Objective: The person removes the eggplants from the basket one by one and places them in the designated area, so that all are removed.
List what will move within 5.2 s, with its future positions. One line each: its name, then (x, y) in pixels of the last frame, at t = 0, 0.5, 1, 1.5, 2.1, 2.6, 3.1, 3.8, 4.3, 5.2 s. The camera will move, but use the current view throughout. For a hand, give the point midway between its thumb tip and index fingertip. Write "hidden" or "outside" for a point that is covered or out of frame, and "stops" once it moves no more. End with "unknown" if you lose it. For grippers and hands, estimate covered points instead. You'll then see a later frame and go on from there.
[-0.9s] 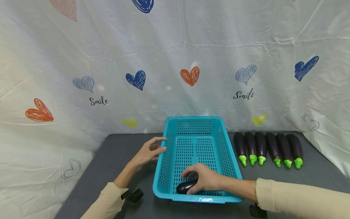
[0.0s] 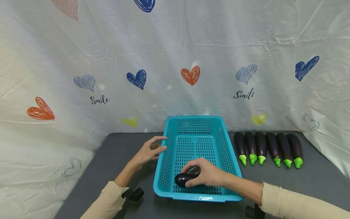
purple eggplant with green stem: (194, 180) (194, 177) (199, 169) (203, 166) (207, 158) (212, 151) (218, 149) (231, 147) (247, 145) (284, 152)
right hand: (181, 180) (182, 172) (189, 161) (195, 154) (202, 140) (210, 132) (218, 133) (232, 133) (250, 130) (286, 138)

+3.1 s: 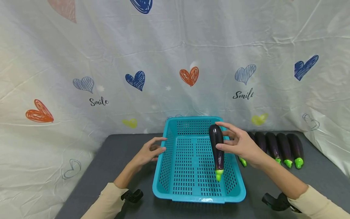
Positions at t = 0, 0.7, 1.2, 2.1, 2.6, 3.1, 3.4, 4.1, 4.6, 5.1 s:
purple eggplant with green stem: (217, 150) (230, 148) (247, 145) (284, 152) (302, 155) (313, 156) (316, 155) (315, 154) (313, 153) (311, 152)
right hand: (217, 134) (231, 134) (249, 131) (286, 138) (303, 142) (314, 143) (317, 142) (317, 142) (317, 143) (315, 145)

